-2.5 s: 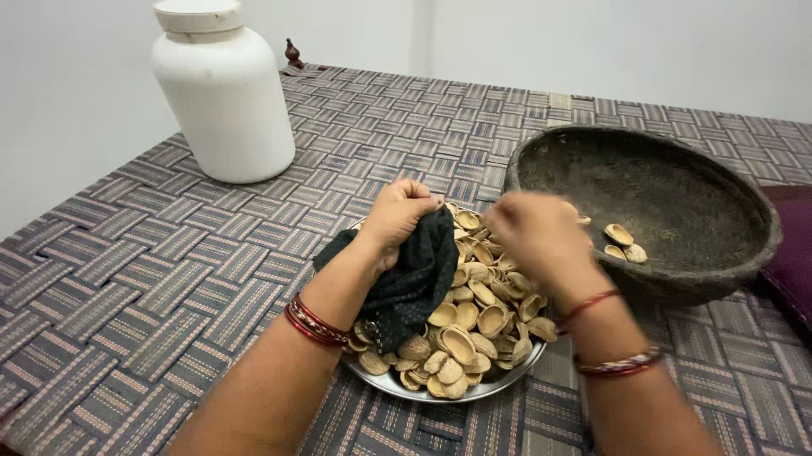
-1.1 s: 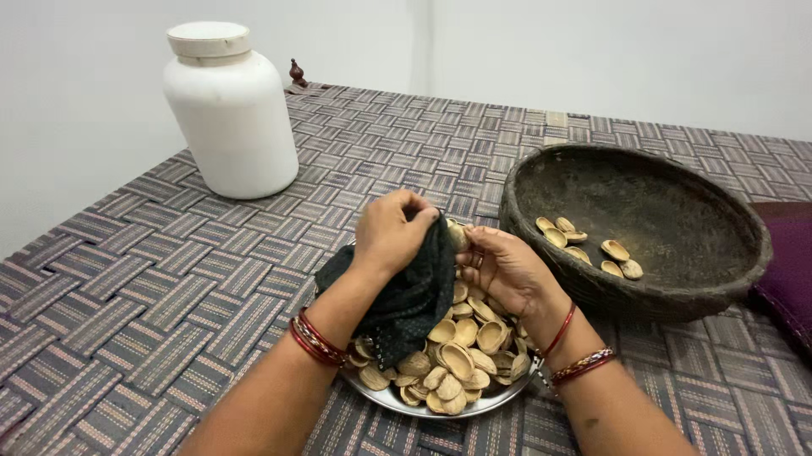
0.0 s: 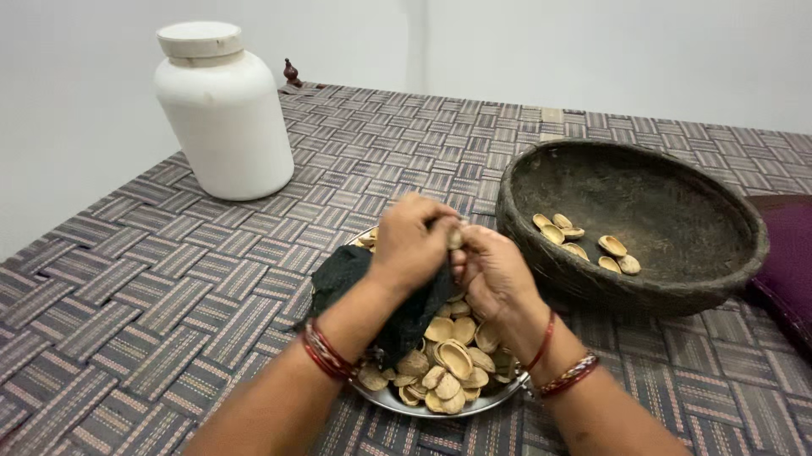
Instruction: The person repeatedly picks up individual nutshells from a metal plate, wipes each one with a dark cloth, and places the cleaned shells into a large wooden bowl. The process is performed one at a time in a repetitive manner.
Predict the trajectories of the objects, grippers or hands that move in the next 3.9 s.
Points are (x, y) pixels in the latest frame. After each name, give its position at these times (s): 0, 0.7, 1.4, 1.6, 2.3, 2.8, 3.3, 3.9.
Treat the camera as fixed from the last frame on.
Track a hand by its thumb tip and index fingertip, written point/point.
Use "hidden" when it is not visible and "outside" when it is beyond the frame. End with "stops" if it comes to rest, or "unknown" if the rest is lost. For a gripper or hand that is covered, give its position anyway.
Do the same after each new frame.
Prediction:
dark cloth: (403, 310) (403, 298) (402, 308) (388, 302) (393, 290) (394, 299) (404, 300) (405, 303)
tan nutshell half: (454, 237) (443, 242) (420, 261) (412, 268) (440, 258) (460, 244) (461, 233) (465, 233)
left hand: (449, 218)/(452, 214) (442, 213)/(442, 206) (432, 195)/(432, 196) (421, 193)/(421, 198) (418, 185)/(410, 207) (450, 235)/(449, 238) (456, 224)/(457, 232) (454, 219)/(458, 227)
right hand: (466, 228)/(461, 233) (455, 234)/(453, 238) (433, 238)/(438, 251) (430, 253)/(424, 266) (451, 241)/(447, 254) (469, 226)/(468, 243) (468, 235)/(460, 224) (468, 231)/(462, 221)

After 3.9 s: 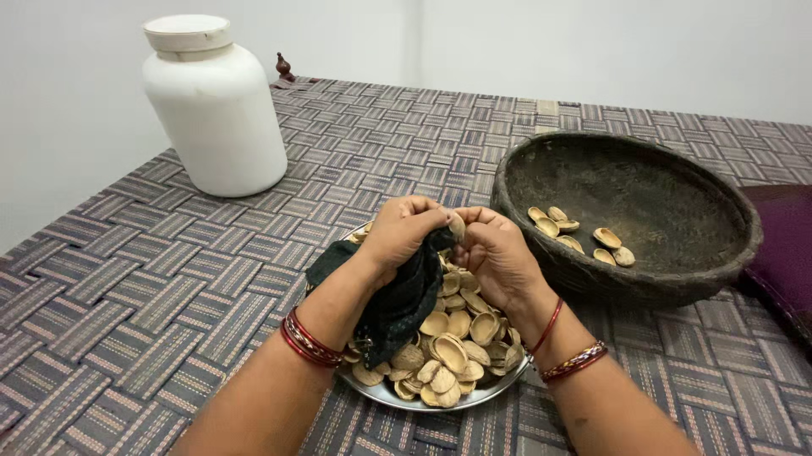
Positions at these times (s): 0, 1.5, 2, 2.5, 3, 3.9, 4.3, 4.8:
dark cloth: (398, 299) (397, 288) (404, 308) (404, 296) (400, 318) (347, 278) stops
tan nutshell half: (457, 228) (444, 228) (454, 228) (447, 223) (448, 216) (451, 201) (456, 200) (462, 199)
left hand: (446, 214)/(450, 222) (426, 198)/(432, 204) (449, 208)/(445, 206) (442, 207)/(438, 207) (454, 221)/(452, 219) (446, 202)/(444, 213) (441, 198)/(440, 219) (449, 198)/(448, 206)
right hand: (460, 226)/(454, 216) (449, 230)/(451, 229) (462, 213)/(456, 229) (459, 222)/(455, 233) (470, 218)/(463, 228) (465, 205)/(451, 216) (462, 208)/(449, 223) (474, 209)/(457, 215)

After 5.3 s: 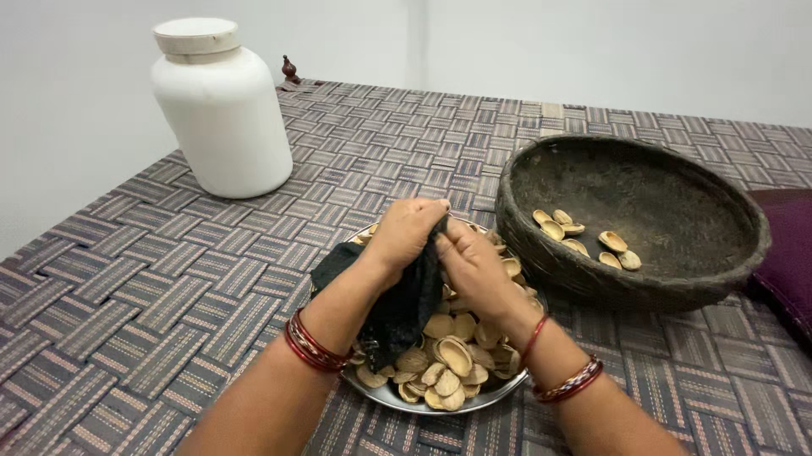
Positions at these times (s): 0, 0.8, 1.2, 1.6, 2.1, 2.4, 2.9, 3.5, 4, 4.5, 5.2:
dark cloth: (401, 299) (415, 286) (406, 286) (401, 303) (413, 300) (402, 288) (386, 286) (401, 299) (401, 297) (406, 294) (408, 297)
tan nutshell half: (463, 198) (460, 195) (438, 194) (449, 228) (454, 212) (447, 219) (449, 215) (458, 214) (449, 214) (446, 223) (456, 231)
left hand: (445, 197)/(442, 227) (450, 209)/(457, 199) (434, 207)/(435, 206) (441, 240)/(444, 233) (445, 202)/(445, 203) (421, 191)/(428, 198) (426, 212)/(422, 191) (455, 227)/(462, 200) (450, 225)/(460, 210) (444, 232)/(450, 222) (453, 236)/(452, 225)
right hand: (439, 227)/(428, 233) (472, 204)/(461, 214) (489, 203)/(484, 204) (464, 224)/(457, 221) (463, 209)/(453, 221) (464, 208)/(451, 224) (463, 207)/(460, 218) (466, 215)/(462, 223) (466, 217)/(465, 221) (453, 228)/(452, 215) (480, 225)/(462, 222)

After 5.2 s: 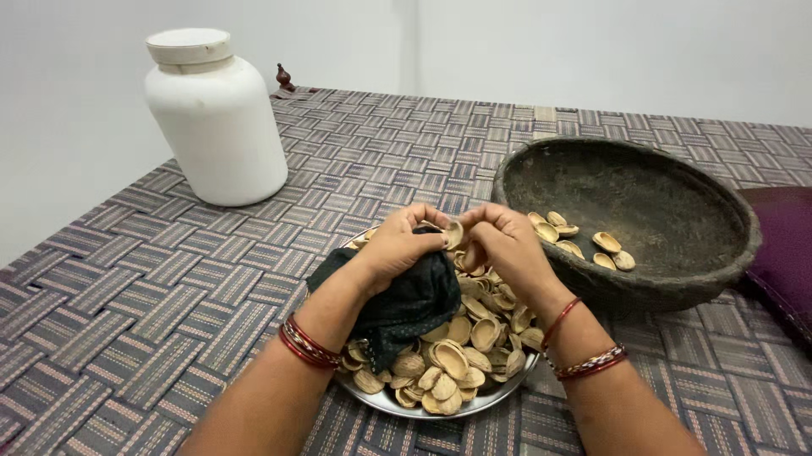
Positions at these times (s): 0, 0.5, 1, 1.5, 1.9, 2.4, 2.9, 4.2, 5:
left hand: (450, 239)/(448, 228) (460, 240)/(452, 226) (462, 252)/(459, 229) (467, 253)/(461, 232) (462, 259)/(459, 234) (462, 252)/(458, 233) (450, 237)/(449, 219) (464, 247)/(465, 227) (438, 222)/(437, 205)
right hand: (476, 228)/(459, 225) (463, 227)/(459, 222) (458, 234)/(461, 223) (476, 227)/(467, 228) (463, 237)/(462, 236) (470, 227)/(469, 233) (471, 229)/(461, 225) (473, 224)/(471, 228) (444, 248)/(445, 221)

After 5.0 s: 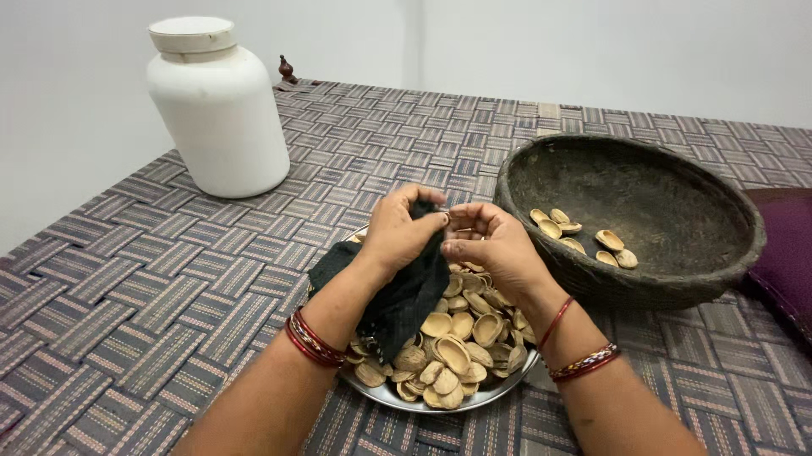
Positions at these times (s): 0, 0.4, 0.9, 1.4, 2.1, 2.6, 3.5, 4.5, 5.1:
dark cloth: (403, 294) (399, 277) (403, 302) (401, 291) (406, 304) (405, 303) (405, 302) (402, 308) (353, 277)
left hand: (442, 217)/(442, 200) (425, 204)/(424, 184) (444, 221)/(441, 211) (449, 227)/(453, 227) (449, 222)/(449, 215) (444, 230)/(439, 221) (461, 223)/(459, 220) (467, 231)/(465, 224) (483, 243)/(479, 234)
right hand: (449, 243)/(450, 216) (461, 228)/(458, 216) (457, 234)/(449, 211) (462, 227)/(450, 217) (463, 229)/(456, 215) (455, 234)/(451, 225) (467, 229)/(461, 212) (480, 205)/(470, 223) (500, 200)/(476, 239)

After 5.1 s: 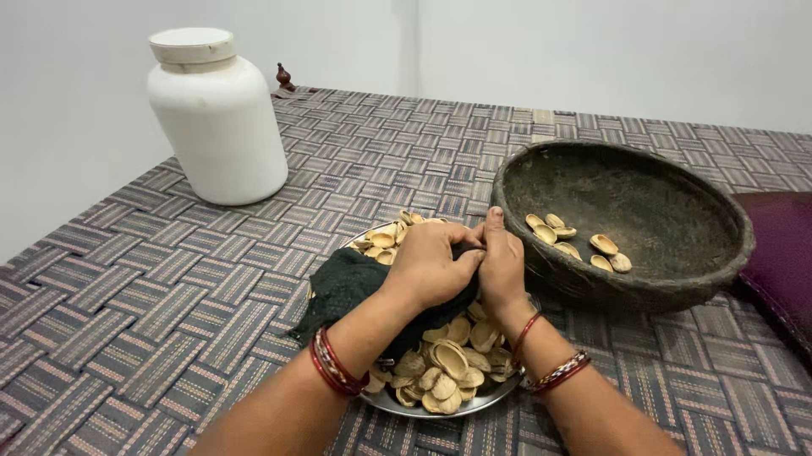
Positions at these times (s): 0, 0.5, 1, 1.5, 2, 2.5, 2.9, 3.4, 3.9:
dark cloth: (353, 286) (354, 284) (410, 312) (402, 291) (393, 278) (350, 253) (381, 273) (384, 304) (397, 291)
left hand: (481, 252)/(478, 242) (489, 255)/(485, 253) (451, 220)/(440, 227) (436, 213)/(427, 216) (390, 179)/(393, 190) (341, 135)/(346, 153) (408, 181)/(408, 193) (447, 223)/(448, 213) (447, 213)/(443, 207)
right hand: (497, 209)/(475, 248) (494, 210)/(477, 245) (496, 206)/(467, 234) (504, 202)/(452, 236) (538, 188)/(539, 180) (460, 268)/(466, 258) (463, 254)/(468, 255) (468, 225)/(459, 232) (463, 230)/(454, 238)

